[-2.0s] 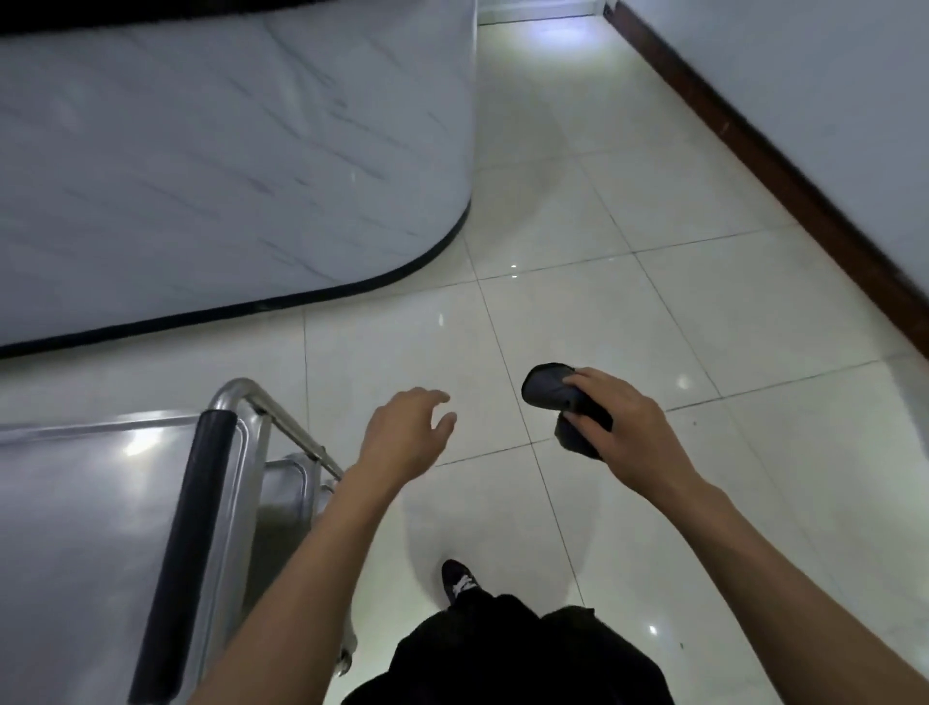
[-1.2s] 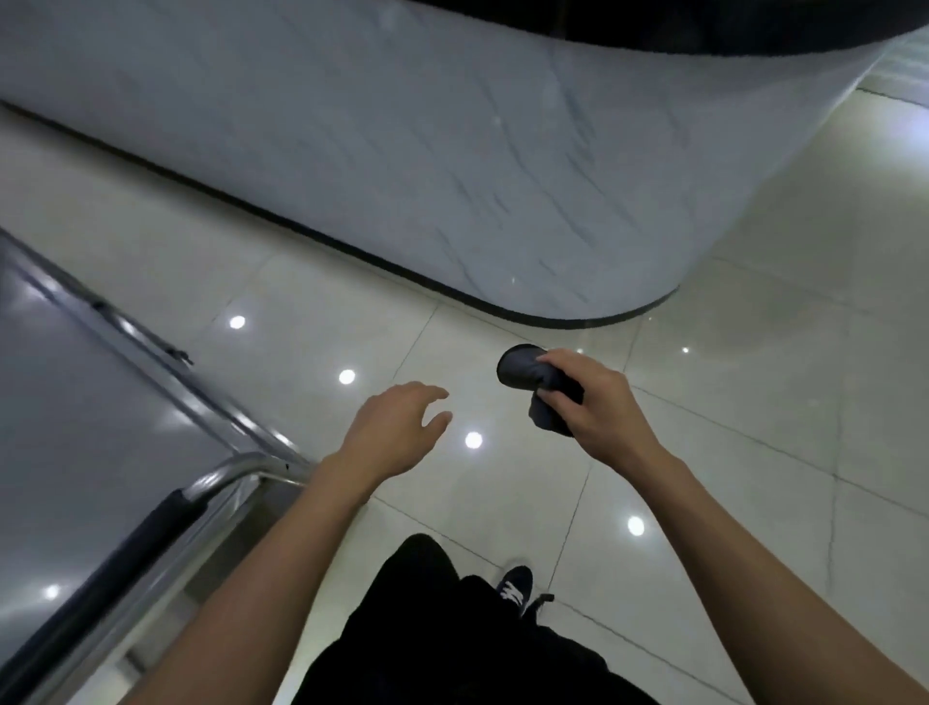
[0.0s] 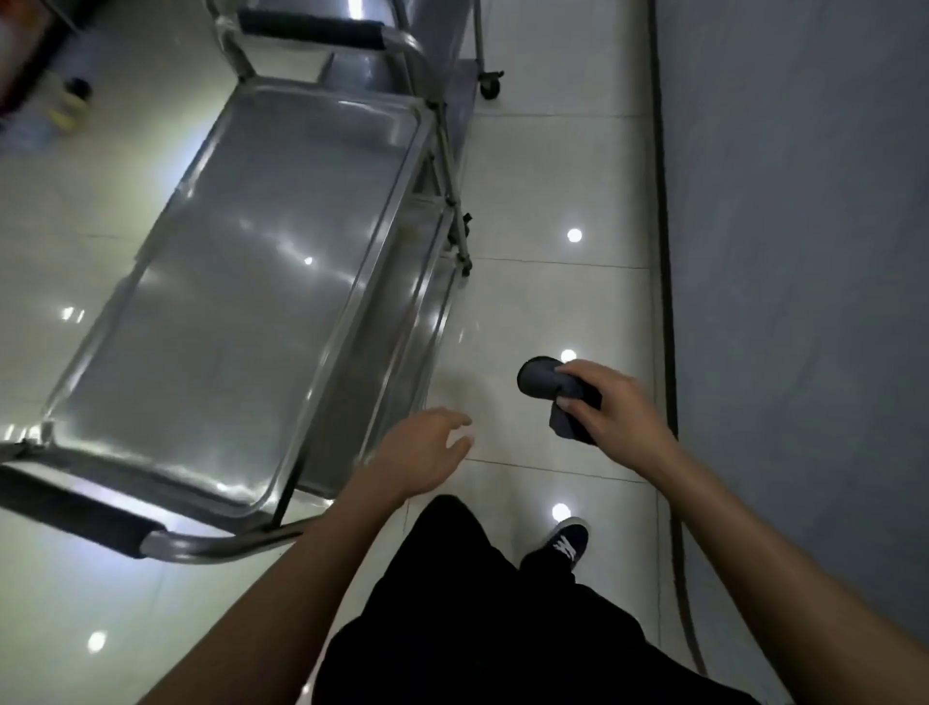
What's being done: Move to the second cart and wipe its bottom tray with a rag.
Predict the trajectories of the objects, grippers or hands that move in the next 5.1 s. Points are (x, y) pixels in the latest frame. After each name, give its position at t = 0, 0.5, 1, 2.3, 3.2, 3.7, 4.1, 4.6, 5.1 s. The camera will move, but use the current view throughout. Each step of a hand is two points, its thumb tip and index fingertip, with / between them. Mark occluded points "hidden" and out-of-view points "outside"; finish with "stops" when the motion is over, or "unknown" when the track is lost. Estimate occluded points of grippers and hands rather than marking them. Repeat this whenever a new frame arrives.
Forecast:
dark blue rag: (559, 394) (474, 317) (462, 322) (365, 386) (370, 378) (357, 402) (325, 470) (328, 457) (359, 367)
left hand: (471, 435)/(469, 416) (420, 368)/(411, 360) (460, 408)/(447, 406) (361, 460)/(353, 458) (371, 462)/(362, 467) (374, 491)/(362, 488) (373, 499)/(363, 493) (376, 490)/(356, 488) (386, 404)/(377, 403)
right hand: (565, 403)/(556, 377) (479, 320)/(465, 305) (467, 321)/(447, 316) (366, 389)/(350, 387) (376, 387)/(356, 380) (366, 411)/(343, 409) (334, 482)/(311, 484) (337, 466)/(314, 469) (366, 379)/(346, 374)

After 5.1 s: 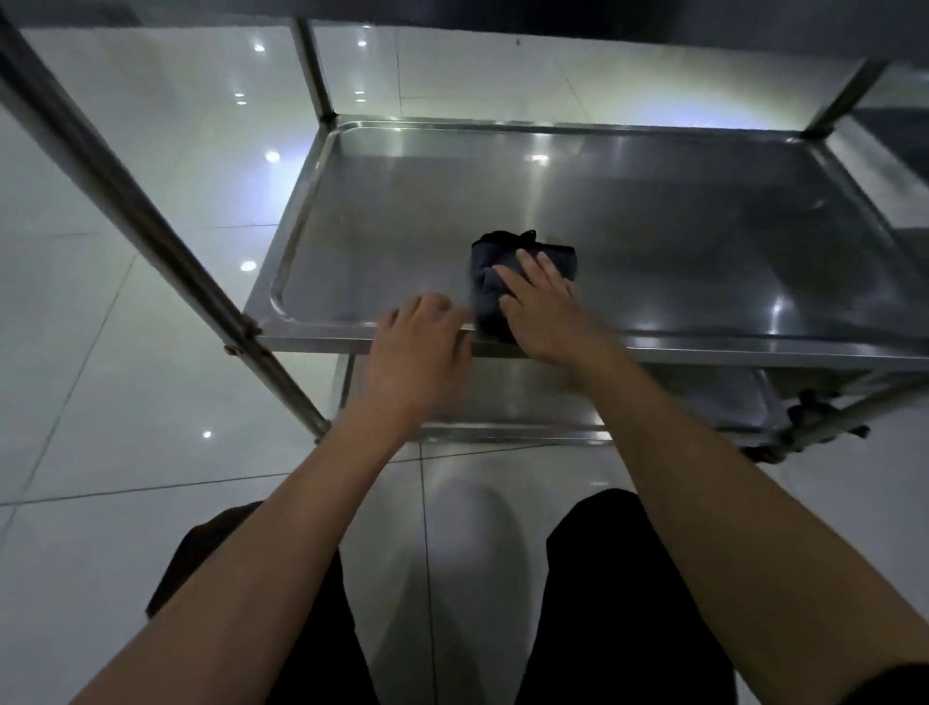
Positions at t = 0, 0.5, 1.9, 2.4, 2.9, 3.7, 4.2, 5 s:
dark blue rag: (520, 279) (652, 285) (296, 236) (454, 229) (656, 247) (516, 224) (294, 210) (547, 242)
left hand: (463, 335)/(463, 321) (532, 334)/(520, 337) (328, 331)/(320, 316) (398, 319)/(383, 320) (542, 315)/(529, 315) (323, 306)/(326, 317) (322, 316)/(330, 312) (458, 318)/(464, 310)
right hand: (503, 295)/(500, 266) (634, 297)/(634, 268) (269, 246)/(264, 220) (439, 242)/(434, 220) (639, 255)/(640, 232) (491, 233)/(493, 212) (268, 220)/(262, 204) (536, 254)/(529, 231)

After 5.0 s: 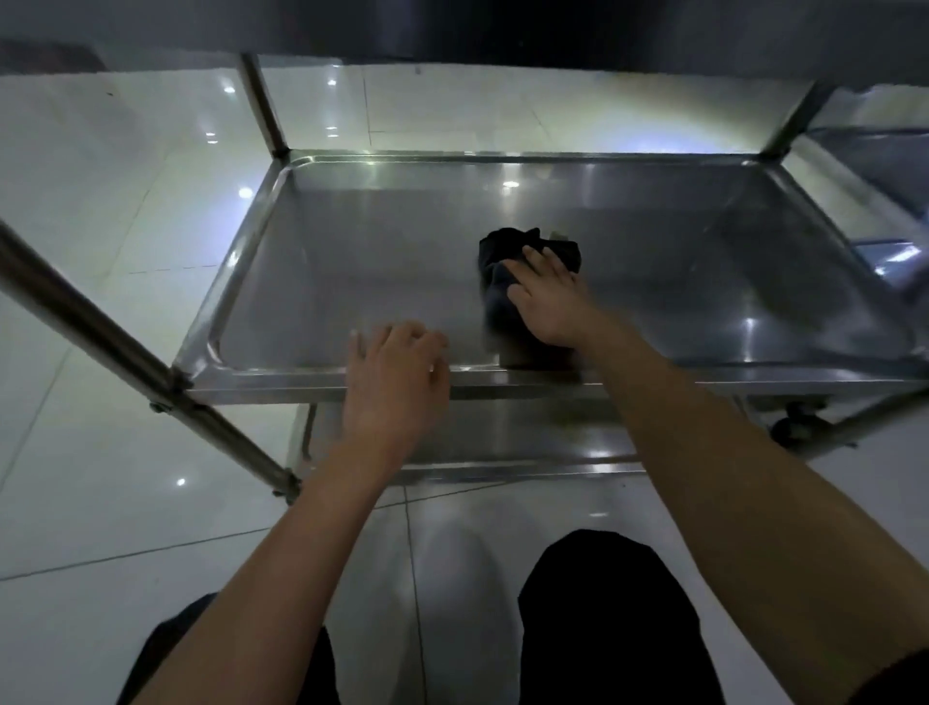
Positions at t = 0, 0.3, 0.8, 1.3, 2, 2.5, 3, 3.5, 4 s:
dark blue rag: (525, 272) (657, 300) (638, 320) (633, 325) (863, 320) (743, 306) (580, 285) (722, 287) (842, 291)
left hand: (437, 359)/(443, 349) (607, 384)/(596, 362) (591, 383)/(583, 369) (593, 381)/(588, 367) (709, 381)/(696, 383) (624, 346)/(613, 342) (600, 356)/(569, 359) (706, 357)/(681, 348) (704, 358)/(674, 365)
right hand: (515, 285)/(506, 261) (649, 309)/(640, 280) (632, 340)/(608, 312) (640, 348)/(617, 312) (866, 329)/(847, 301) (734, 319)/(715, 289) (571, 301)/(554, 270) (717, 295)/(714, 264) (825, 295)/(825, 270)

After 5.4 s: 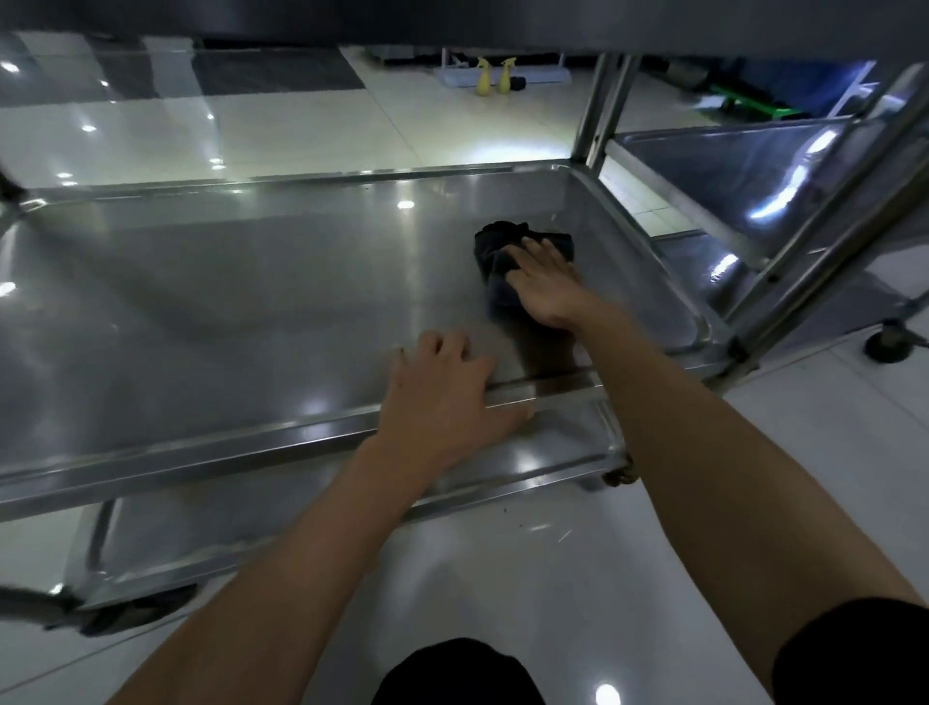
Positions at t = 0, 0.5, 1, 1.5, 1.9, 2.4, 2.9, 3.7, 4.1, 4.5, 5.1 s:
dark blue rag: (520, 262) (627, 251) (629, 333) (551, 357) (453, 387) (329, 468) (204, 602) (270, 507) (274, 503) (242, 501) (111, 513)
left hand: (528, 400)/(486, 385) (508, 414)/(488, 379) (516, 403)/(494, 378) (418, 421)/(418, 398) (312, 468)/(317, 431) (216, 570)/(233, 540) (83, 605)/(100, 574) (122, 634)/(127, 583) (114, 625)/(120, 585) (113, 632)/(104, 587) (94, 633)/(95, 598)
right hand: (514, 272)/(508, 249) (616, 260)/(613, 240) (612, 341)/(614, 316) (522, 378)/(535, 342) (419, 437)/(438, 382) (327, 518)/(315, 473) (200, 611)/(195, 577) (263, 519)/(267, 489) (268, 517)/(269, 485) (233, 517)/(231, 489) (101, 536)/(87, 509)

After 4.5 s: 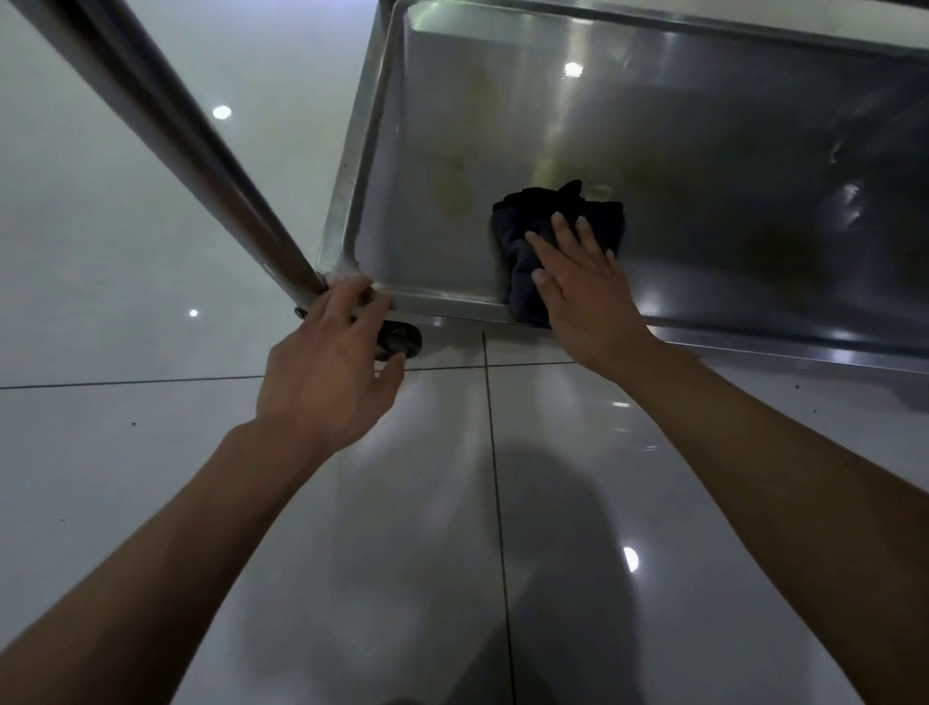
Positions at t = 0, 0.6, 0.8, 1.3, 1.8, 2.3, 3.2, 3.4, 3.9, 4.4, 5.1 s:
dark blue rag: (553, 249) (380, 209) (392, 211) (594, 241) (776, 266) (653, 233) (484, 176) (591, 182) (770, 206) (614, 162) (449, 149)
left hand: (398, 356)/(383, 299) (377, 349)/(375, 307) (385, 367)/(374, 304) (510, 363)/(516, 309) (564, 360)/(570, 318) (438, 290)/(441, 287) (452, 300)/(445, 292) (513, 272)/(511, 260) (578, 281)/(569, 268) (436, 273)/(440, 265) (448, 282)/(449, 269)
right hand: (543, 266)/(533, 229) (368, 234)/(349, 194) (384, 237)/(368, 197) (586, 260)/(576, 221) (768, 279)/(762, 242) (642, 245)/(631, 211) (475, 191)/(461, 162) (580, 196)/(569, 169) (751, 211)/(748, 183) (592, 173)/(585, 145) (441, 164)/(425, 136)

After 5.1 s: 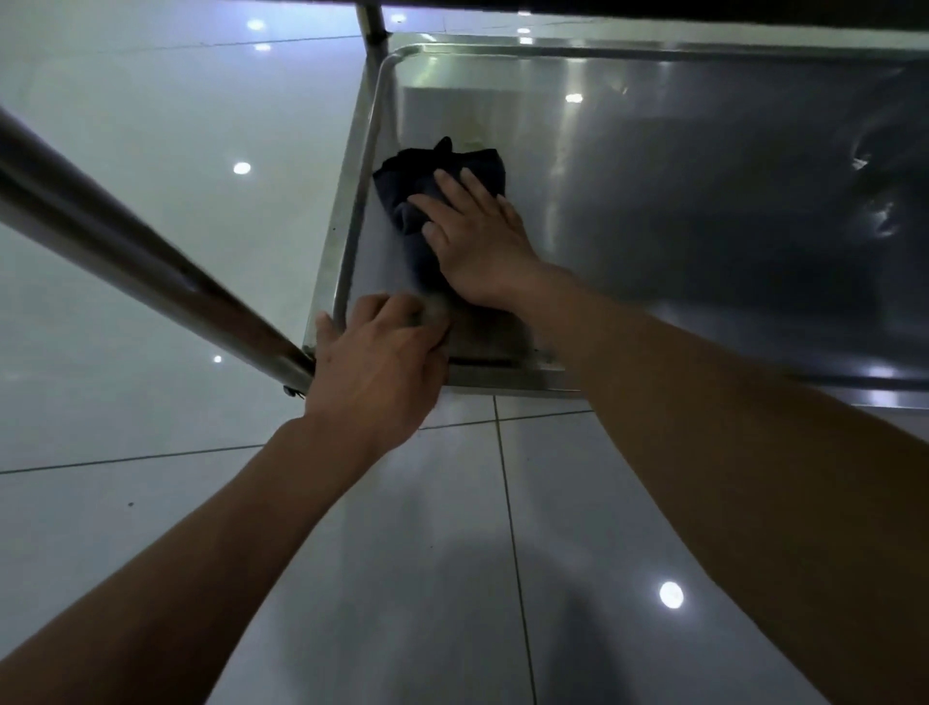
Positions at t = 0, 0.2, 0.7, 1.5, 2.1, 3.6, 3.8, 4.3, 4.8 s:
dark blue rag: (437, 204) (579, 210) (707, 325) (746, 287) outside outside outside outside (710, 205)
left hand: (441, 348)/(443, 330) (472, 341)/(458, 335) (594, 391)/(608, 353) (724, 351)/(688, 344) outside/(928, 361) (914, 379)/(911, 333) (921, 381)/(895, 341) (822, 353)/(792, 321) (781, 362)/(779, 326)
right hand: (429, 221)/(411, 192) (568, 229)/(554, 199) (709, 354)/(690, 306) (746, 323)/(721, 274) outside outside outside outside/(928, 203) (708, 228)/(677, 196)

